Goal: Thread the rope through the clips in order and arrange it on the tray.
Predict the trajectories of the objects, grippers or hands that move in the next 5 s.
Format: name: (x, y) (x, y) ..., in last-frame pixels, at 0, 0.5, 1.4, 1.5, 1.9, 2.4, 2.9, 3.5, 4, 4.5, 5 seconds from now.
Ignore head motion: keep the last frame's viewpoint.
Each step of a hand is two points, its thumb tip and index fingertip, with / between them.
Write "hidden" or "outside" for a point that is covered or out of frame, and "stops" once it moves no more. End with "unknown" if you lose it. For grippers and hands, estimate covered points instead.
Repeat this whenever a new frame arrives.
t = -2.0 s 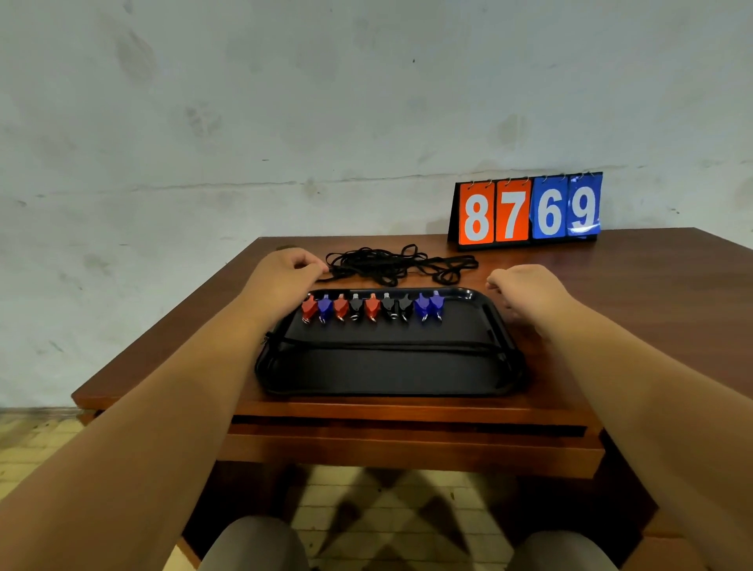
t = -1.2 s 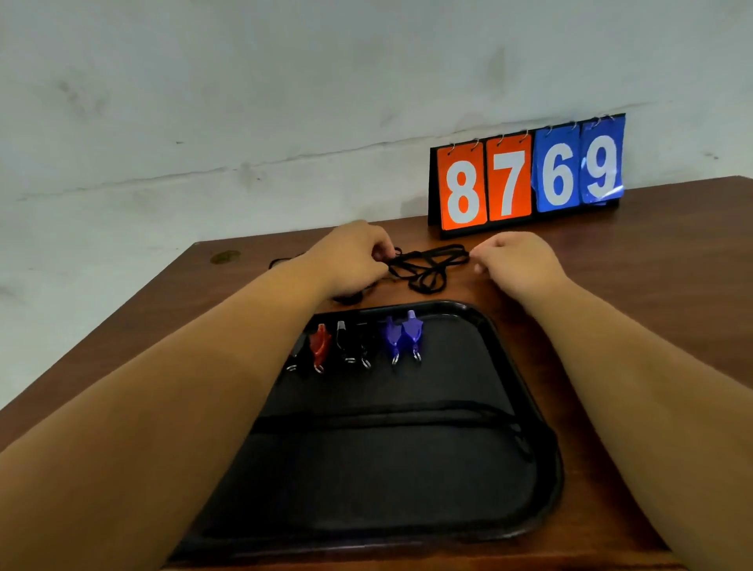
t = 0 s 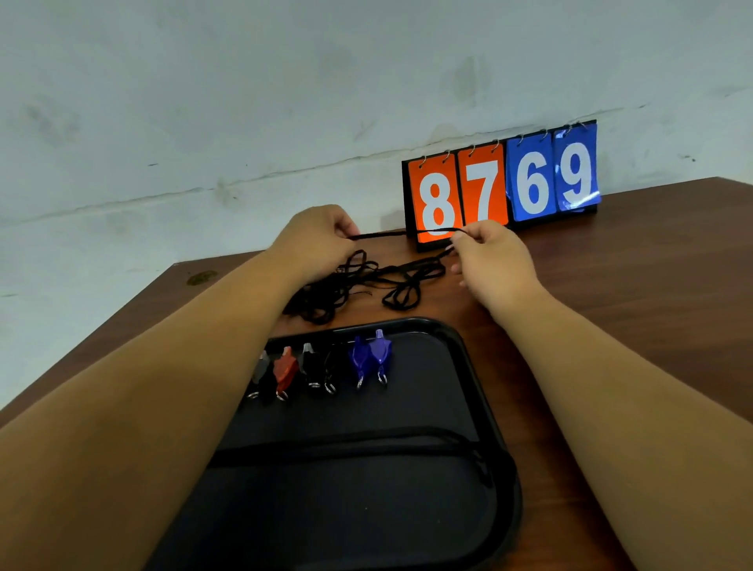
black lanyard cord: (402, 233) (393, 237) (378, 229) (376, 236) (355, 241) (321, 252) (280, 328) (290, 377) (304, 427) (295, 422) (300, 421)
left hand: (348, 242)/(357, 235) (278, 227)/(291, 220) (267, 213)/(255, 215) (260, 223)/(246, 221) (188, 232)/(187, 260) (85, 273)/(102, 269) outside (34, 439)/(33, 438) (100, 460)/(99, 463) (99, 461)/(111, 454) (89, 475)/(103, 481)
right hand: (460, 231)/(453, 232) (509, 238)/(507, 233) (508, 236)/(503, 229) (506, 236)/(502, 233) (512, 231)/(511, 226) (528, 232)/(529, 219) (461, 241)/(445, 232) (484, 358)/(474, 362) (474, 404)/(460, 412) (435, 441)/(431, 439) (460, 415)/(440, 411)

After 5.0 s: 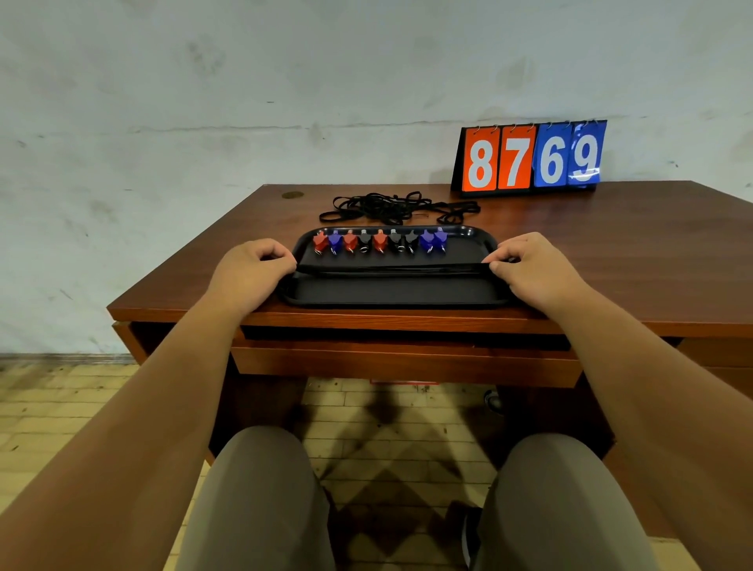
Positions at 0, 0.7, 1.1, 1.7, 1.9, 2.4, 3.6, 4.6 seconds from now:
black lanyard cord: hidden hidden hidden hidden hidden (443, 191) (477, 176) (458, 149)
left hand: (291, 259)/(296, 265) (291, 258)/(297, 263) (286, 254)/(294, 256) (293, 230)/(302, 230) (327, 211)/(337, 210) (409, 191)/(418, 192) (477, 177)/(474, 172) (408, 110)/(408, 118)
right hand: (492, 261)/(480, 261) (513, 254)/(492, 245) (505, 241)/(491, 245) (506, 234)/(499, 247) (502, 233)/(493, 240) (481, 189)/(474, 196) (473, 183)/(470, 183) (527, 198)/(524, 197)

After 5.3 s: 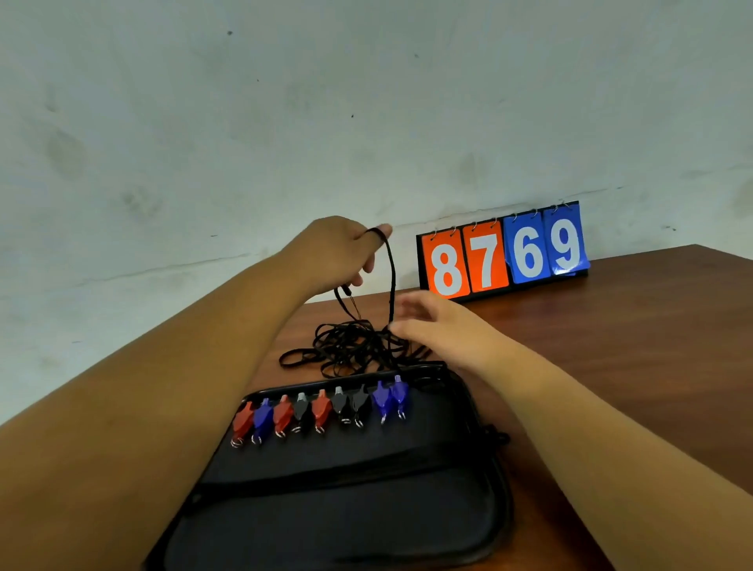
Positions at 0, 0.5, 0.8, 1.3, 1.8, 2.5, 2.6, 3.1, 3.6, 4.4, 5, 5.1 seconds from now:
black lanyard cord: (388, 283) (380, 230) (363, 257) (353, 287) (389, 295) (383, 285) (384, 288) (327, 309) (337, 270) (264, 206) (164, 355) (168, 364)
black lanyard cord: hidden (410, 330) (462, 343) (472, 368) (487, 378) (493, 383) (510, 380) (474, 399) stops
left hand: (386, 223)/(369, 268) (307, 201)/(301, 226) (276, 213)/(276, 238) (290, 255)/(287, 264) (316, 278)/(313, 293) (286, 258)/(294, 274) (282, 258)/(291, 274) (304, 226)/(315, 240) (312, 176)/(308, 186) (107, 50)/(139, 31) (79, 54)/(96, 65) (66, 69)/(83, 79)
right hand: (390, 324)/(391, 299) (450, 249)/(444, 260) (468, 258)/(464, 265) (441, 313)/(442, 312) (475, 309)/(498, 332) (504, 300)/(510, 332) (509, 287)/(511, 320) (453, 317)/(487, 300) (330, 204)/(327, 218) (348, 128)/(345, 152) (104, 118)/(127, 134) (112, 133)/(131, 146)

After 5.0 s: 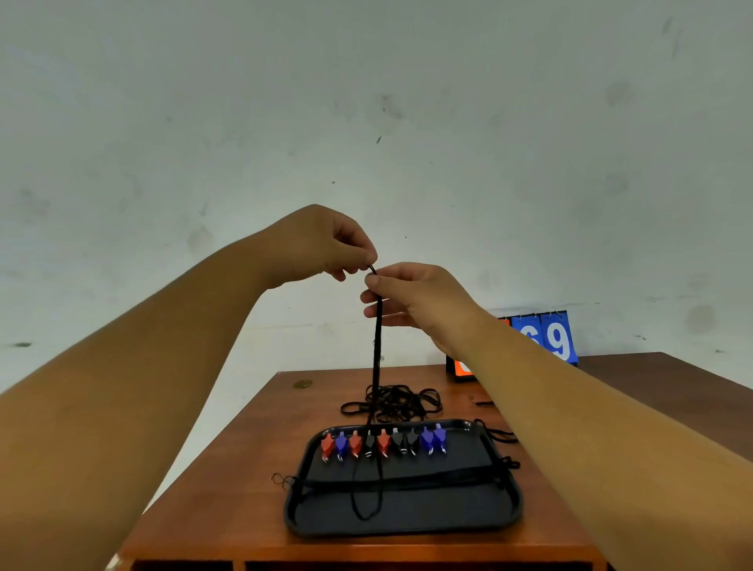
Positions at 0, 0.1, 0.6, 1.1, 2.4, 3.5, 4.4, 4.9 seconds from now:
black lanyard cord: (376, 371) (377, 375) (412, 380) (442, 412) (386, 453) (391, 471) (411, 477) (411, 477)
left hand: (369, 258)/(372, 260) (363, 261)/(366, 264) (340, 290)/(343, 289) (322, 357)/(326, 352) (297, 457)/(304, 456) (302, 468)/(313, 458) (309, 445)/(318, 445) (408, 416)/(421, 417)
right hand: (372, 279)/(369, 281) (370, 283)/(367, 284) (373, 307)/(367, 307) (382, 378)/(373, 377) (465, 450)/(458, 446) (475, 445)/(460, 453) (508, 425)/(492, 432) (535, 411)/(522, 416)

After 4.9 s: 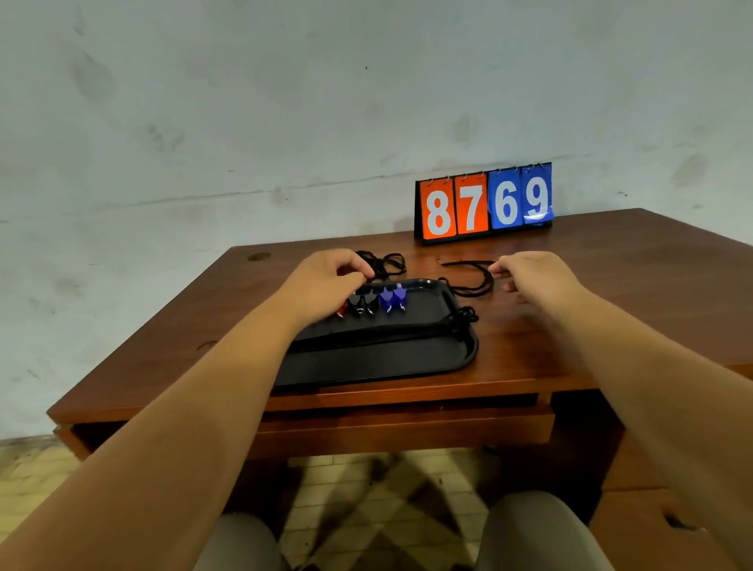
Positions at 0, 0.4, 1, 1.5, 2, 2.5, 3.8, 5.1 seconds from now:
black lanyard cord: (473, 278) (473, 278) (481, 284) (491, 261) (485, 217) (474, 188) (341, 225) (338, 284)
left hand: (361, 271)/(376, 272) (429, 259)/(439, 263) (452, 262)/(454, 254) (455, 218)/(460, 217) (460, 136)/(475, 142) (431, 15)/(441, 12) (262, 96)/(270, 86) (221, 282)/(228, 275)
right hand: (503, 261)/(488, 267) (507, 253)/(498, 252) (483, 270)/(492, 261) (501, 266)/(499, 258) (478, 198)/(478, 180) (455, 80)/(439, 95) (325, 136)/(307, 149) (446, 276)/(434, 284)

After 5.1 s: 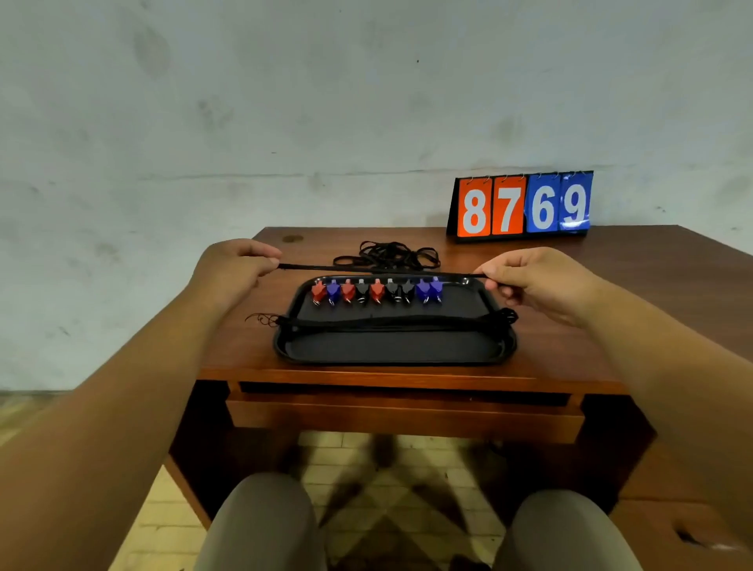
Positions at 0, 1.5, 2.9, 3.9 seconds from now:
black lanyard cord: (382, 271) (389, 317) (390, 320) (415, 334)
left hand: (272, 259)/(280, 252) (288, 307)/(300, 304) (292, 319)/(294, 293) (419, 251)/(428, 253)
right hand: (491, 273)/(477, 279) (483, 307)/(469, 305) (485, 295)/(486, 286) (475, 247)/(464, 252)

